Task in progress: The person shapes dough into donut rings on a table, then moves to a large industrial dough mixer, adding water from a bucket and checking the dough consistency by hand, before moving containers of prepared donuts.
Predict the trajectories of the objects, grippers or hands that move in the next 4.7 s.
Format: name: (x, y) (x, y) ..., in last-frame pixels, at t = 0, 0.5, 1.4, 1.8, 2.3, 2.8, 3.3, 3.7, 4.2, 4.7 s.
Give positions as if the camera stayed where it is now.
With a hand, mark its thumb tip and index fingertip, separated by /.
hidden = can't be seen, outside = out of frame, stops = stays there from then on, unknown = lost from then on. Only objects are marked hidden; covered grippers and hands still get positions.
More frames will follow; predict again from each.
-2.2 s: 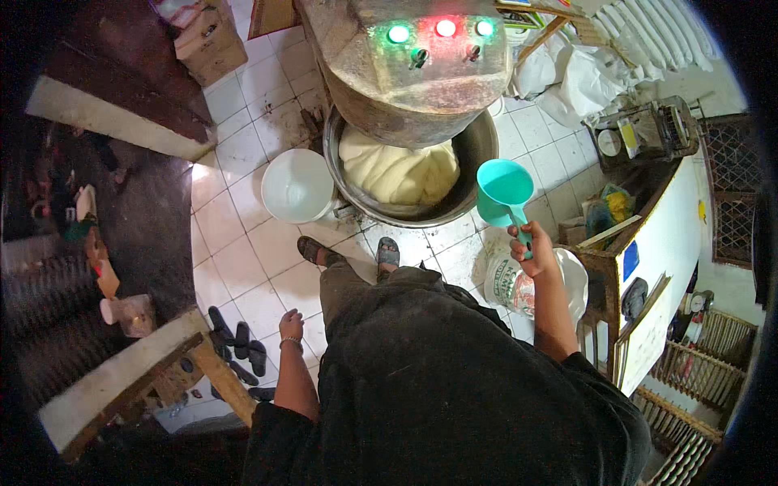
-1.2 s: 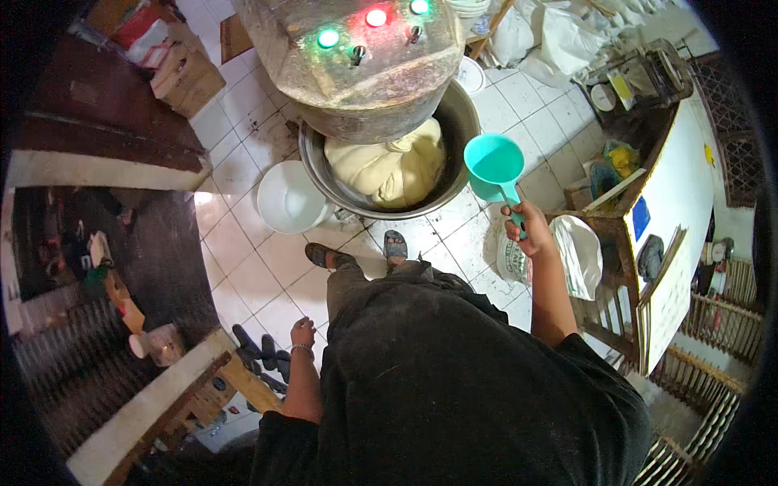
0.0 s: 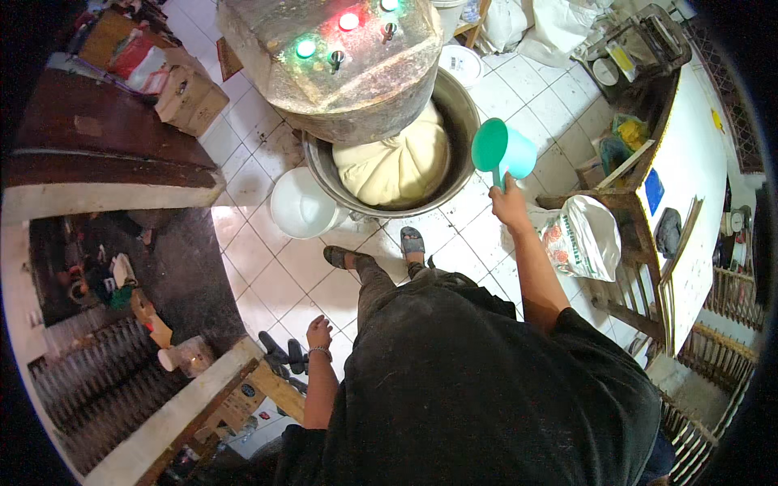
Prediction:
teal plastic water dipper: (502, 149) (487, 147) (478, 145) (447, 131) (353, 201) (307, 210) (313, 213) stops
left hand: (321, 321)/(319, 317) (329, 298)/(325, 293) (335, 316)/(335, 315) (329, 318)/(328, 317) (312, 320)/(312, 317) (257, 342)/(257, 339) (276, 312)/(277, 309) (321, 285)/(319, 283) (370, 328)/(369, 326) (490, 339)/(486, 338)
right hand: (489, 189)/(499, 179) (490, 186)/(487, 176) (468, 187)/(476, 170) (451, 168)/(452, 166) (378, 235)/(378, 240) (297, 229)/(306, 231) (359, 238)/(367, 231) (479, 227)/(485, 230) (482, 189)/(487, 189) (488, 188)/(491, 182)

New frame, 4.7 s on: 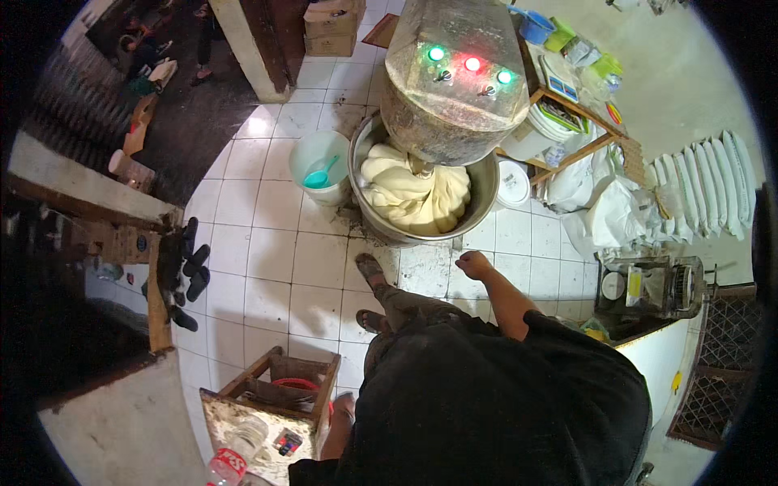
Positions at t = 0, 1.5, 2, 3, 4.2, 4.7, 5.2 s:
large mass of pale dough: (413, 192) (413, 192) (413, 192) (413, 192) (413, 192) (391, 185) (396, 180)
left hand: (350, 386)/(347, 384) (449, 384)/(444, 381) (409, 374)/(405, 376) (311, 374)/(311, 374) (331, 368)/(329, 366) (405, 378)/(400, 381) (414, 354)/(407, 356)
right hand: (452, 264)/(458, 265) (480, 232)/(487, 233) (477, 243)/(485, 244) (343, 247)/(354, 241) (454, 246)/(459, 251) (413, 234)/(409, 233) (396, 224)/(395, 221)

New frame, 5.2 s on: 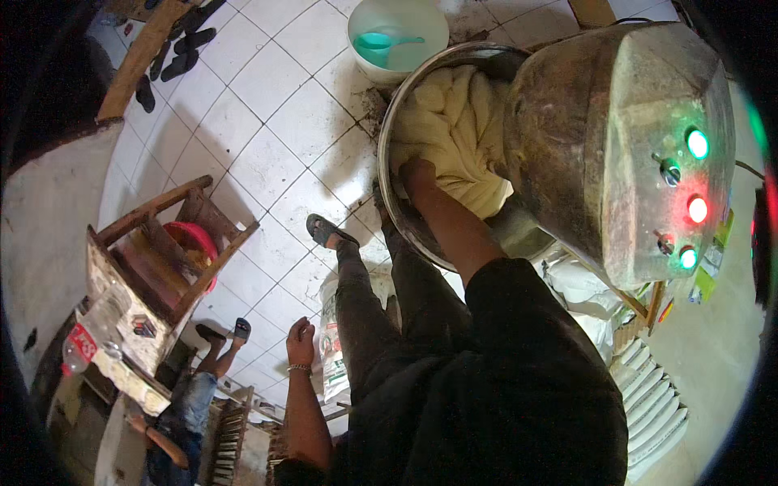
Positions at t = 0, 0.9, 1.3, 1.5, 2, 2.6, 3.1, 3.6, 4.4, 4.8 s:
large mass of pale dough: (452, 136) (455, 134) (449, 146) (451, 145) (457, 144) (468, 132) (470, 131) (464, 152) (487, 127) (475, 156)
left hand: (307, 327)/(301, 320) (313, 328)/(309, 321) (298, 346)/(293, 341) (290, 332)/(288, 327) (258, 321)/(253, 313) (339, 348)/(336, 343) (326, 342)/(321, 330) (316, 333)/(313, 321) (323, 333)/(320, 323) (317, 333)/(315, 321)
right hand: (405, 181)/(407, 175) (417, 192)/(412, 169) (427, 217)/(429, 202) (451, 234)/(452, 218) (430, 223)/(431, 216) (400, 181)/(401, 172) (416, 176)/(417, 164) (464, 237)/(467, 225) (407, 145)/(408, 129) (444, 226)/(441, 202)

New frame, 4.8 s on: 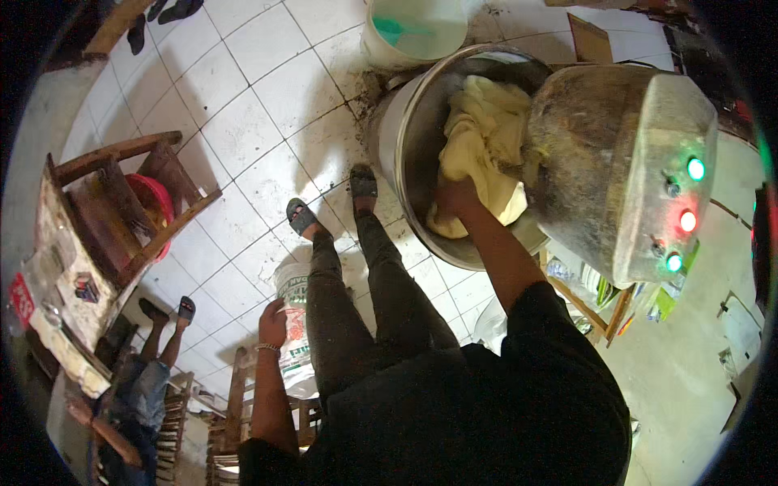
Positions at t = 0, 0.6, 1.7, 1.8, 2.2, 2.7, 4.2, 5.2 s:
large mass of pale dough: (481, 152) (473, 156) (465, 158) (468, 148) (464, 161) (468, 140) (464, 142) (475, 121)
left hand: (279, 314)/(278, 301) (288, 296)/(286, 284) (294, 307)/(292, 296) (293, 307)/(291, 295) (289, 290)/(287, 279) (292, 294)/(290, 281) (247, 289)/(246, 278) (292, 312)/(288, 301)
right hand: (438, 215)/(437, 191) (453, 229)/(452, 216) (430, 177)/(439, 150) (431, 202)/(441, 178) (442, 221)/(432, 213) (414, 202)/(408, 192) (455, 220)/(459, 206) (408, 146)/(412, 135)

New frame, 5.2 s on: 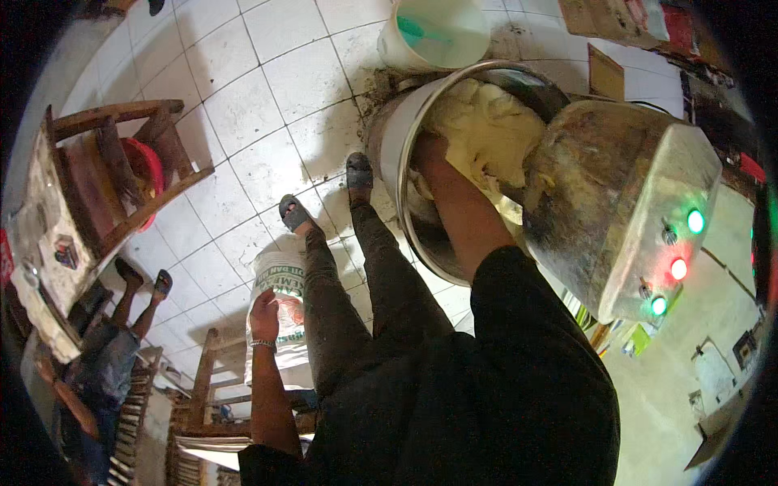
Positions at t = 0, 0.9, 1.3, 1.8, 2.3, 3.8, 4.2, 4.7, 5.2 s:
large mass of pale dough: (481, 136) (484, 145) (481, 150) (481, 154) (486, 161) (469, 146) (465, 156) (472, 147) (479, 144)
left hand: (271, 304)/(267, 291) (261, 298)/(259, 287) (278, 322)/(276, 310) (271, 284)/(271, 271) (281, 298)/(279, 287) (277, 302)/(274, 290) (264, 294)/(262, 282) (280, 310)/(278, 300) (275, 299)/(273, 287)
right hand: (411, 151)/(416, 141) (430, 145)/(433, 123) (427, 164)/(439, 143) (440, 219)/(449, 199) (397, 172)/(403, 170) (416, 183)/(418, 166) (446, 238)/(444, 223) (418, 210)/(419, 185) (406, 150)/(412, 142)

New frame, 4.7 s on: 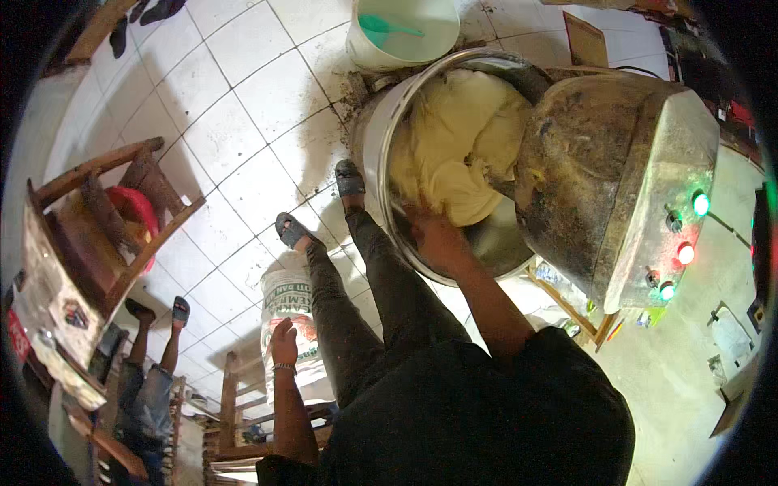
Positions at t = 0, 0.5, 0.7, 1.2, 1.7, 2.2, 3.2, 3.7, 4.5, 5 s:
large mass of pale dough: (457, 146) (466, 139) (463, 153) (483, 148) (459, 148) (447, 144) (446, 148) (455, 143) (462, 150) (460, 143)
left hand: (288, 331)/(285, 321) (282, 321)/(278, 310) (272, 328)/(269, 316) (288, 331)/(285, 323) (265, 317)/(263, 308) (276, 300)/(274, 289) (284, 317)/(281, 304) (288, 316)/(285, 305) (284, 314)/(281, 303) (283, 307)/(280, 299)
right hand: (410, 220)/(407, 193) (390, 156)/(396, 145) (400, 224)/(410, 210) (387, 190)/(396, 183) (434, 200)/(440, 200) (489, 193)/(480, 197) (427, 219)/(437, 215) (394, 199)/(402, 196) (390, 191)/(401, 162) (401, 183)/(407, 182)

